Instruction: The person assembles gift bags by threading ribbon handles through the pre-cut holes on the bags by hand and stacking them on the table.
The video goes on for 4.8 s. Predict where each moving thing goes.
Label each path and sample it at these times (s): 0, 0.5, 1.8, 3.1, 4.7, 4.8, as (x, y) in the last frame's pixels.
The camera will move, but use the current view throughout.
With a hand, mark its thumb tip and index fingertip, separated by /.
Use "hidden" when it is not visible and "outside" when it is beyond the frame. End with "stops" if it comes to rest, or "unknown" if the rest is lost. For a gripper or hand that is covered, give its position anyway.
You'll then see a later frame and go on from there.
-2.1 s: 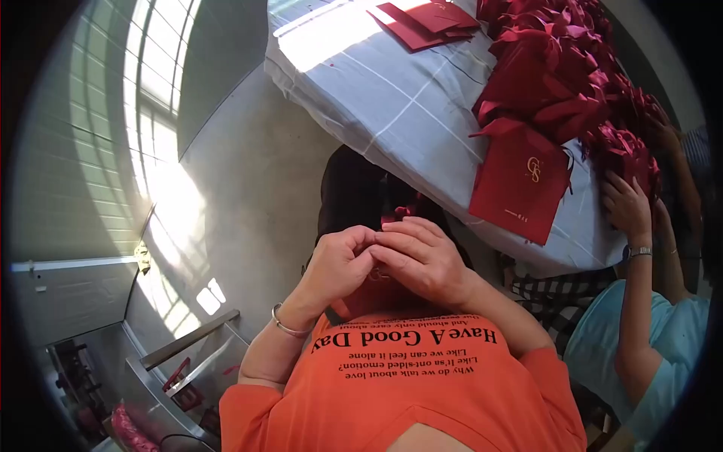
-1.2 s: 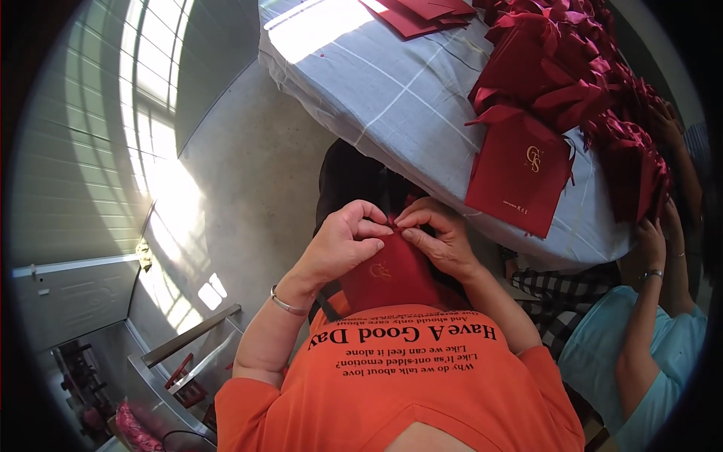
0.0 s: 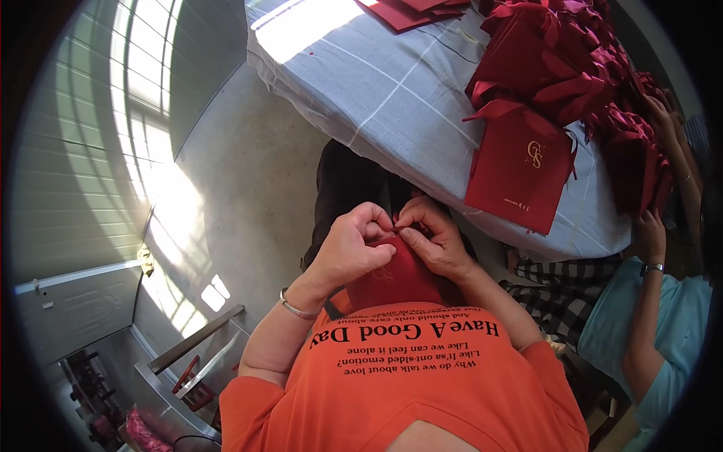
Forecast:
red gift bag with gold logo: (391, 278) (389, 271) (393, 278) (387, 279) (399, 278) (401, 289)
red satin ribbon handle: (396, 227) (408, 229) (396, 231) (404, 241) (400, 248) (408, 275)
left hand: (391, 250)/(386, 229) (384, 232)/(384, 232) (388, 246)/(383, 245) (390, 236)/(391, 239) (373, 230)/(378, 231) (383, 255)/(385, 254)
right hand: (401, 234)/(402, 227) (417, 239)/(414, 229) (407, 233)/(404, 225) (413, 250)/(417, 247) (425, 244)/(428, 228) (415, 232)/(408, 219)

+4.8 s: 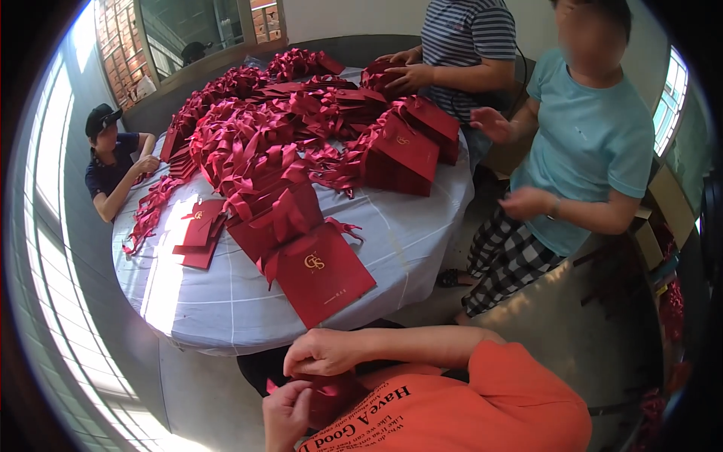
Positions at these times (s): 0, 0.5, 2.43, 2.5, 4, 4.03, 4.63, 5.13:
red gift bag with gold logo: (330, 400) (331, 393) (263, 368) (264, 364) (274, 358) (273, 357) (276, 359) (277, 364)
red satin ribbon handle: (325, 390) (340, 396) (244, 324) (247, 319) (252, 308) (252, 307) (253, 308) (267, 321)
left hand: (305, 391)/(308, 390) (323, 402)/(319, 393) (251, 368)/(246, 363) (248, 349)/(244, 341) (262, 332)/(264, 322) (262, 331)/(264, 321) (265, 334)/(271, 318) (266, 331)/(271, 320)
right hand: (294, 368)/(285, 365) (318, 391)/(296, 393) (232, 324)/(236, 327) (231, 300)/(235, 302) (235, 298)/(239, 294) (236, 297)/(240, 293) (232, 290)/(231, 287) (266, 308)/(253, 292)

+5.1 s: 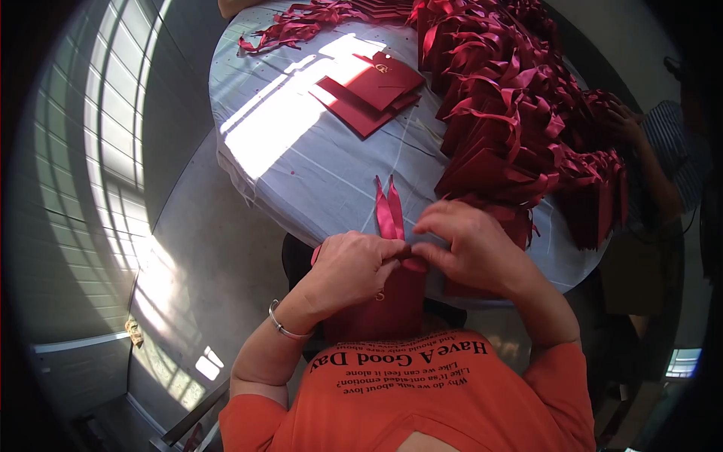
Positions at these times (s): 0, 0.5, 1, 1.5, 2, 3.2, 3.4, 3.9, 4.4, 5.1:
red satin ribbon handle: (407, 254) (398, 251) (430, 240) (399, 228) hidden (381, 254) (375, 253) (379, 254) (388, 248) (387, 255)
left hand: (394, 262)/(405, 251) (386, 253)/(389, 242) (391, 248)/(396, 237) (387, 263)/(393, 252) (372, 244)/(384, 235) (389, 251)/(387, 242) (377, 248)/(375, 243) (359, 259)/(364, 251) (338, 289)/(344, 269) (347, 287)/(347, 270)
right hand: (421, 244)/(418, 215) (419, 266)/(417, 250) (452, 245)/(450, 226) (423, 307)/(391, 282) (359, 254)/(340, 240) (398, 265)/(391, 258) (388, 261)/(388, 250) (394, 263)/(400, 257) (398, 270)/(402, 265) (396, 260)/(399, 252)

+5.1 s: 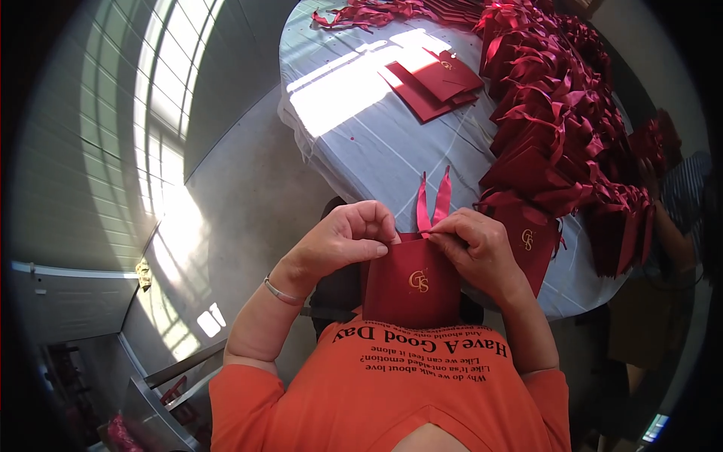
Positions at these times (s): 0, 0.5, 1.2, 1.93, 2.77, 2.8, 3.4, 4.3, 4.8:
red gift bag with gold logo: (412, 282) (410, 282) (399, 280) (384, 290) (420, 275) (421, 274) (426, 279) (421, 275) (406, 285)
red satin ribbon handle: (427, 232) (424, 232) (414, 255) (420, 217) (418, 249) (419, 248) (416, 259) (411, 238) (403, 254)
left hand: (386, 251)/(388, 235) (387, 253)/(387, 231) (386, 243)/(388, 230) (394, 237)/(395, 232) (379, 248)/(383, 245) (381, 249)/(385, 246) (379, 256)/(397, 245) (379, 257)/(395, 242) (375, 269)/(371, 256)
right hand: (434, 238)/(439, 230) (433, 236)/(437, 229) (421, 257)/(427, 259) (407, 257)/(412, 255) (396, 249)/(389, 233) (396, 250)/(388, 235) (388, 240)/(383, 222) (415, 167)/(426, 157) (440, 262)/(444, 237)

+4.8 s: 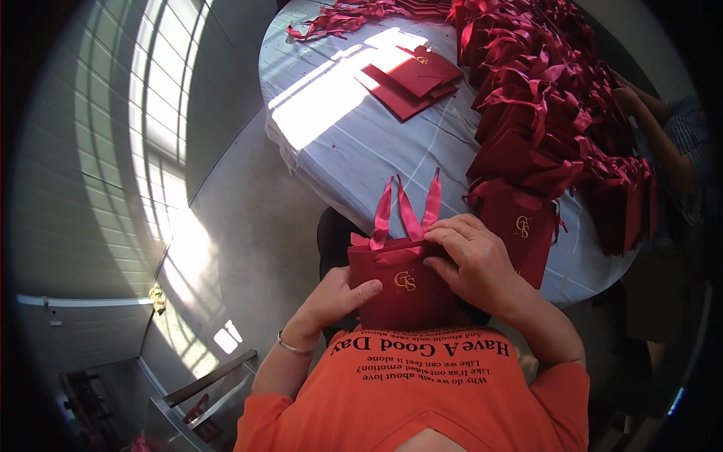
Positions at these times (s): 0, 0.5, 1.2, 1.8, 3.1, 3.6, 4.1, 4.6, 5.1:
red gift bag with gold logo: (402, 286) (397, 297) (397, 293) (403, 293) (411, 303) (438, 299) (539, 240) (511, 248) (548, 264)
red satin ribbon handle: (396, 255) (390, 271) (391, 262) (397, 260) (409, 276) (441, 277) (555, 209) (520, 210) (533, 253)
small stack of red gift bags: (515, 232) (515, 232) (515, 232) (515, 232) (515, 232) (515, 232) (497, 220) (516, 228) (563, 241)
left hand: (370, 272)/(367, 260) (380, 248)/(392, 244) (358, 213)/(369, 223) (392, 245)/(389, 243) (371, 221)/(387, 236) (349, 199)/(380, 208) (494, 230)/(477, 192) (494, 246)/(480, 200) (509, 253)/(527, 204)
right hand: (434, 259)/(433, 234) (426, 273)/(421, 251) (425, 267)/(428, 241) (406, 189)/(420, 187) (423, 246)/(431, 249) (463, 292)/(464, 233) (579, 236)/(596, 206) (534, 234)/(562, 210) (567, 266)/(600, 228)

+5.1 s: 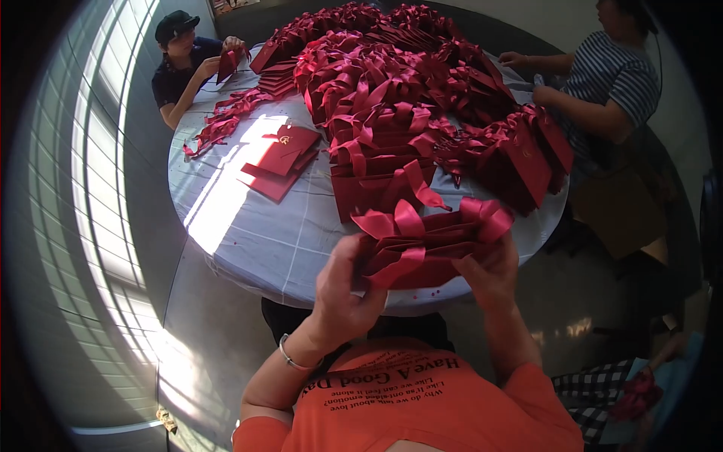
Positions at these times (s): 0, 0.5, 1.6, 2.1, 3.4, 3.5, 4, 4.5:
red gift bag with gold logo: (427, 266) (386, 225) (388, 216) (393, 222) stops
red satin ribbon handle: (401, 264) (373, 202) (380, 184) (385, 190) (390, 184) stops
small stack of red gift bags: (424, 241) (381, 203) (387, 188) (393, 195) stops
left hand: (383, 274)/(367, 230) (360, 236)/(323, 201) (355, 220)/(335, 190) (363, 240)/(323, 199) (312, 282)/(309, 261) (309, 282)/(312, 270) (308, 290)/(312, 283) (311, 286)/(316, 278)
right hand: (451, 257)/(469, 205) (404, 233)/(433, 178) (400, 224)/(423, 191) (402, 232)/(437, 199) (417, 115)/(419, 110) (415, 100)/(418, 93) (398, 90)/(417, 58) (415, 78)/(416, 75)

